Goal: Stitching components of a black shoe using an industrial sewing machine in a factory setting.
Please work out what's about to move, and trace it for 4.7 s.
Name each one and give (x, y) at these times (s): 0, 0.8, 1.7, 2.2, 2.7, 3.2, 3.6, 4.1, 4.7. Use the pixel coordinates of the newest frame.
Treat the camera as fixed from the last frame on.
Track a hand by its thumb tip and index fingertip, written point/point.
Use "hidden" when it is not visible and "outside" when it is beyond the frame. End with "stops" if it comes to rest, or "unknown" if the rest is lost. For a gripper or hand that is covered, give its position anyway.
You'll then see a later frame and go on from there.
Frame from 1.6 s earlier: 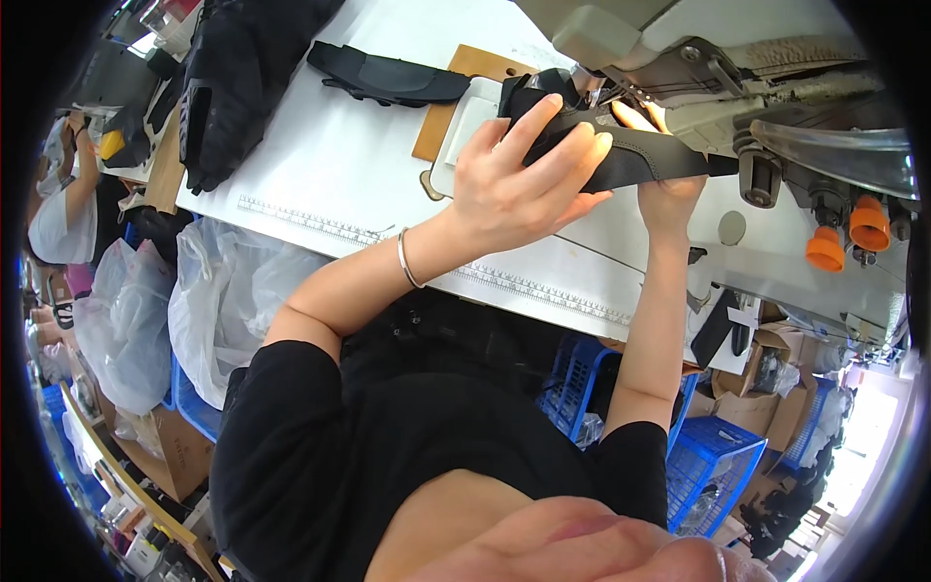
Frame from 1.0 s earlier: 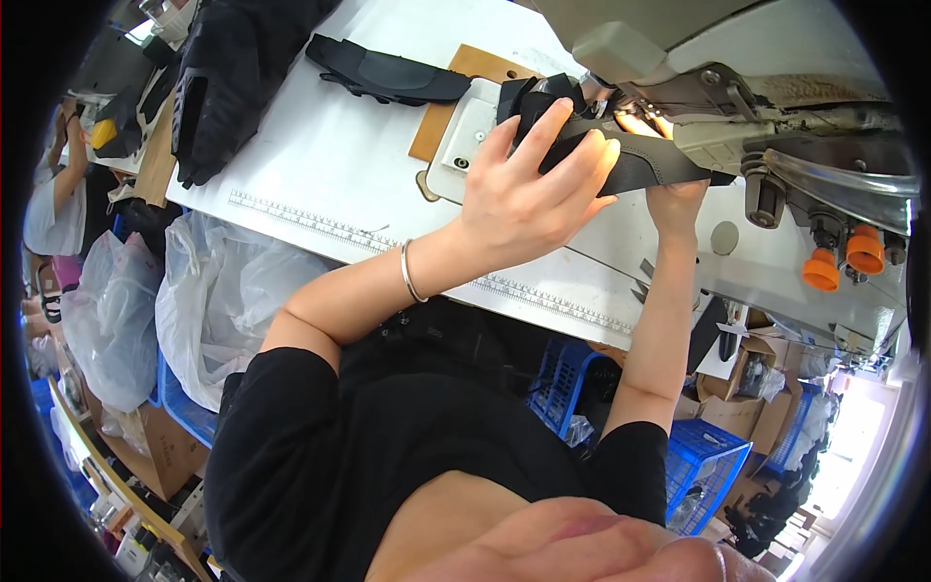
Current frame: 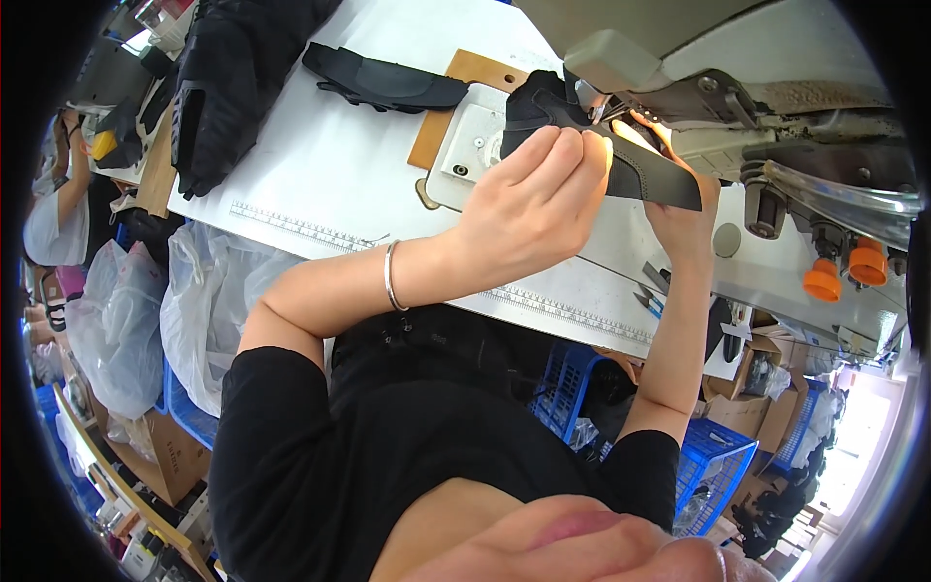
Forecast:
black shoe upper with stitched overlay: (611, 157) (603, 172) (583, 185) (582, 190) (577, 187) (583, 188) (585, 186) stops
left hand: (569, 188)/(589, 153) (559, 167)/(576, 146) (543, 167)/(576, 139) (554, 153)/(570, 137) (542, 150)/(566, 139) (539, 154)/(566, 137) (535, 148)/(561, 138) (534, 150)/(560, 136) (528, 133)/(556, 120)
right hand: (638, 181)/(640, 161) (614, 204)/(615, 144) (592, 201)/(599, 150) (572, 239)/(589, 202) (553, 249)/(565, 218) (567, 249)/(587, 212) (575, 234)/(594, 199) (585, 216)/(601, 185) (600, 189)/(610, 161)

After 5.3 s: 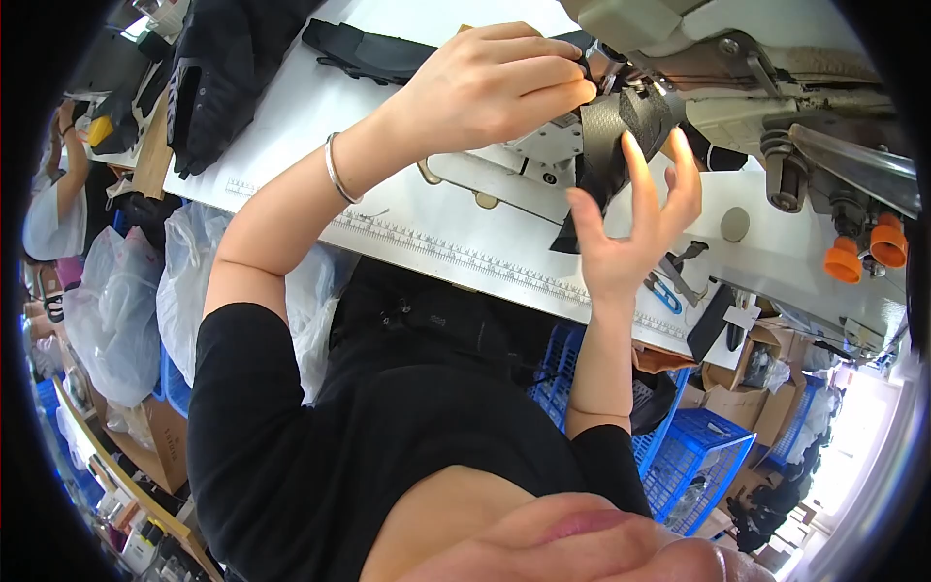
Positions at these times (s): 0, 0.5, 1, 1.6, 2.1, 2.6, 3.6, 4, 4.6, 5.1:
black shoe upper with stitched overlay: (618, 128) (616, 112) (608, 94) (557, 5) (318, 95) (310, 114) (246, 43) stops
flat black shoe overlay panel: (378, 54) (378, 54) (378, 54) (378, 54) (378, 54) (378, 54) (378, 54) (398, 55) (389, 46) (398, 80)
left hand: (540, 98)/(570, 87) (544, 110)/(577, 100) (560, 104)/(589, 100) outside (273, 133)/(294, 90) (233, 154)/(276, 108) (217, 144)/(156, 146) (398, 64)/(404, 33) (391, 61)/(386, 27) (421, 62)/(417, 59)
right hand: (572, 178)/(624, 139) (616, 178)/(615, 129) (642, 146)/(634, 100) (618, 176)/(613, 133) (279, 37)/(297, 32) (450, 133)/(416, 155) (242, 463)/(258, 451) outside (644, 377)/(650, 376) (644, 371)/(645, 368)

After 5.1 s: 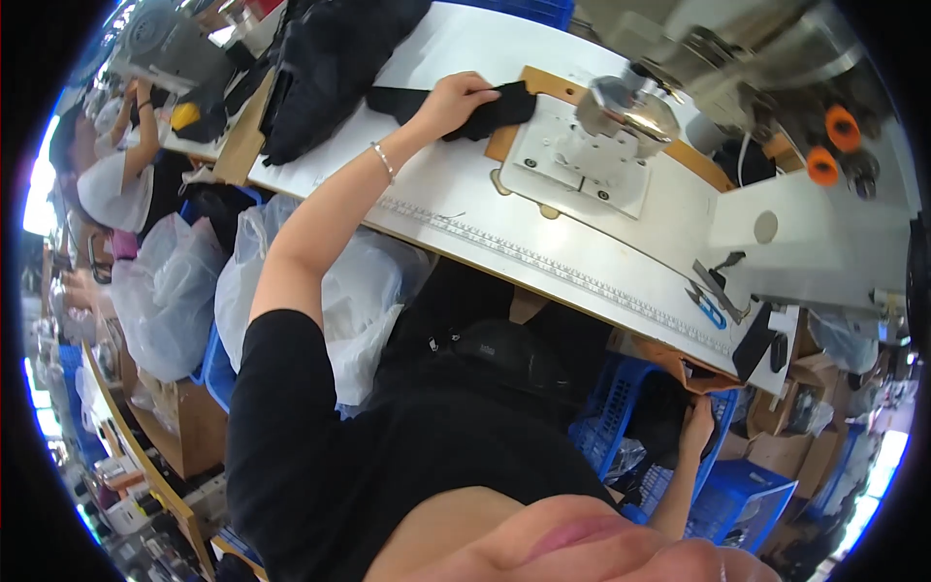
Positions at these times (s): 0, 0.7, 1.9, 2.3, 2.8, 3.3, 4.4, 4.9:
black mesh shoe upper: (666, 415) (677, 220) (655, 156) (649, 148) (653, 142) (652, 139) (644, 143) (650, 135)
flat black shoe overlay panel: (473, 112) (545, 112) (524, 101) (505, 98) (508, 90) (509, 94) (566, 123) (572, 116)
left hand: (493, 97)/(489, 95) (565, 122)/(567, 79) (574, 143)/(616, 127) (582, 137)/(615, 122) (585, 126)/(617, 116) (592, 128)/(621, 118) (610, 125)/(619, 112) (606, 130)/(616, 116)
right hand: (689, 406)/(690, 403) (707, 246)/(698, 209) (642, 193)/(633, 163) (646, 192)/(636, 158) (648, 190)/(640, 153) unknown

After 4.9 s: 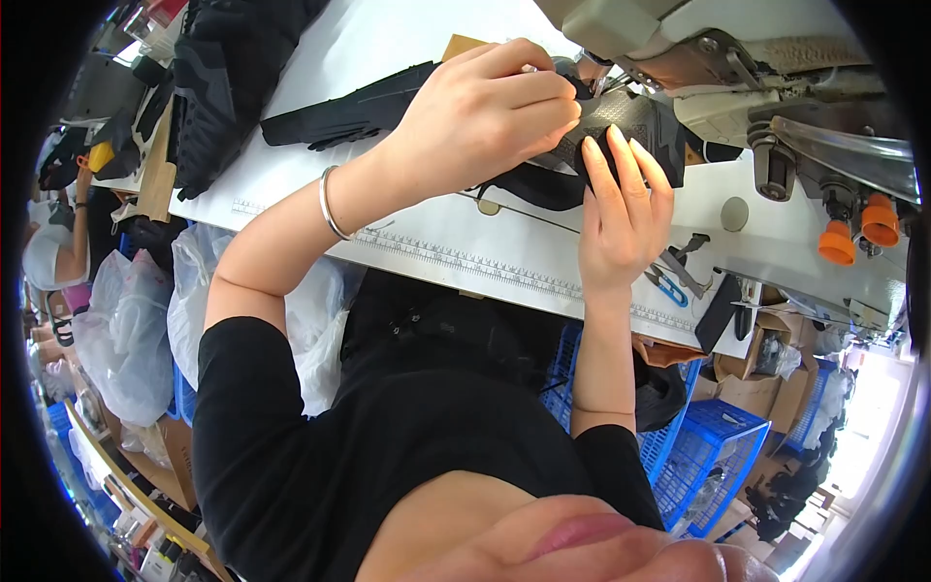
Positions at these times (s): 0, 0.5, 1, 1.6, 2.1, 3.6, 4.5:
black mesh shoe upper: (608, 124) (607, 120) (609, 131) (609, 142) (611, 145) (612, 131) (612, 127)
flat black shoe overlay panel: (509, 109) (492, 120) (517, 149) (523, 172) (509, 186) (531, 188) (534, 164)
left hand: (553, 120)/(565, 105) (556, 111)/(570, 104) (571, 115)/(574, 114) (508, 140)/(570, 117) (528, 157)/(556, 153) (548, 146)/(570, 137) (518, 138)/(569, 120)
right hand: (591, 174)/(585, 144) (606, 159)/(598, 133) (624, 149)/(618, 119) (597, 197)/(614, 152) (573, 201)/(597, 149) (599, 187)/(622, 142) (604, 156)/(628, 108)

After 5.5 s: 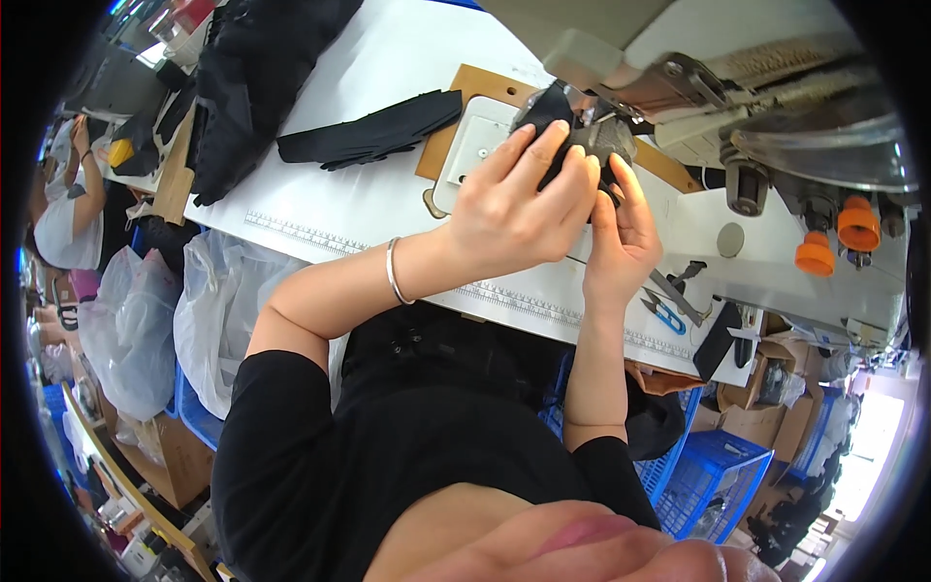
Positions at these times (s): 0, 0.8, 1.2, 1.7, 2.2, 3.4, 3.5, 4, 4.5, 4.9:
flat black shoe overlay panel: (550, 153) (549, 145) (550, 139) (537, 121) (522, 148) (530, 82) (531, 78) (537, 90) (537, 103) (545, 100)
left hand: (561, 184)/(578, 162) (565, 187)/(576, 162) (570, 183)/(569, 168) (570, 176)/(568, 166) (581, 174)/(582, 152) (547, 156)/(567, 137) (541, 150)/(566, 130) (555, 171)/(566, 152) (548, 159)/(565, 145) (536, 164)/(565, 145)
right hand: (588, 197)/(605, 159) (591, 198)/(613, 157) (598, 192)/(617, 151) (610, 183)/(620, 140) (637, 175)/(622, 160) (614, 182)/(603, 149) (631, 175)/(616, 135) (636, 183)/(609, 132) (639, 210)/(607, 147) (625, 220)/(610, 148)

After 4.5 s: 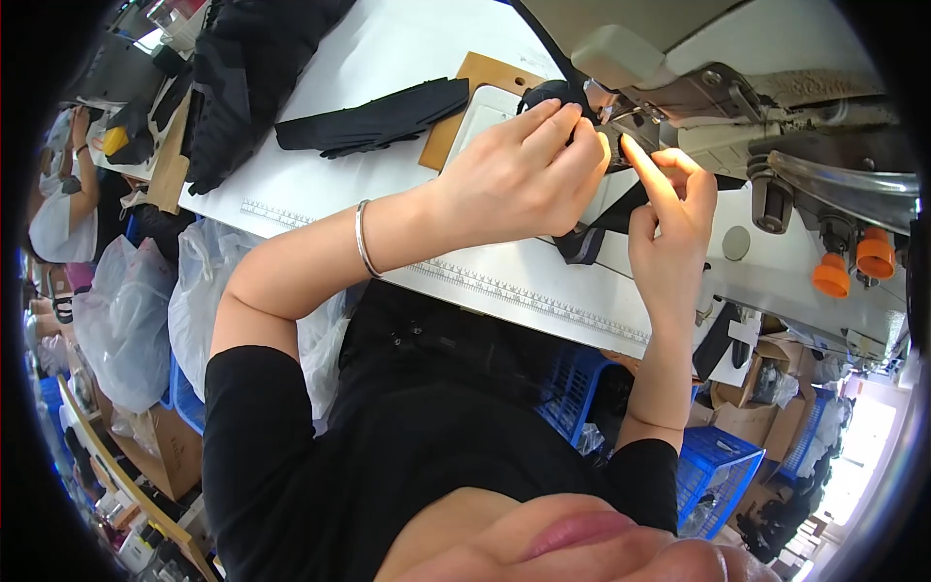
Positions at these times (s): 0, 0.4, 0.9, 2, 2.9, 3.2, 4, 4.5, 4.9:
black mesh shoe upper: (611, 157) (609, 161) (610, 154) (595, 143) (601, 141) (606, 135) (608, 149) stops
flat black shoe overlay panel: (553, 96) (562, 93) (566, 87) (591, 88) (585, 86) (583, 87) (539, 75) (529, 71) (531, 72)
left hand: (563, 154)/(581, 141) (550, 158)/(581, 141) (547, 147)/(573, 132) (519, 97)/(574, 102) (529, 99)/(575, 103) (537, 109)/(586, 112) (554, 151)/(583, 133) (555, 149)/(582, 129) (557, 144)/(582, 127)
right hand: (650, 210)/(623, 144) (635, 219)/(625, 146) (628, 225)/(617, 152) (620, 206)/(615, 142) (617, 203)/(611, 142) (652, 185)/(634, 125) (650, 152)/(635, 116) (648, 144)/(638, 113) (647, 129)/(647, 150)

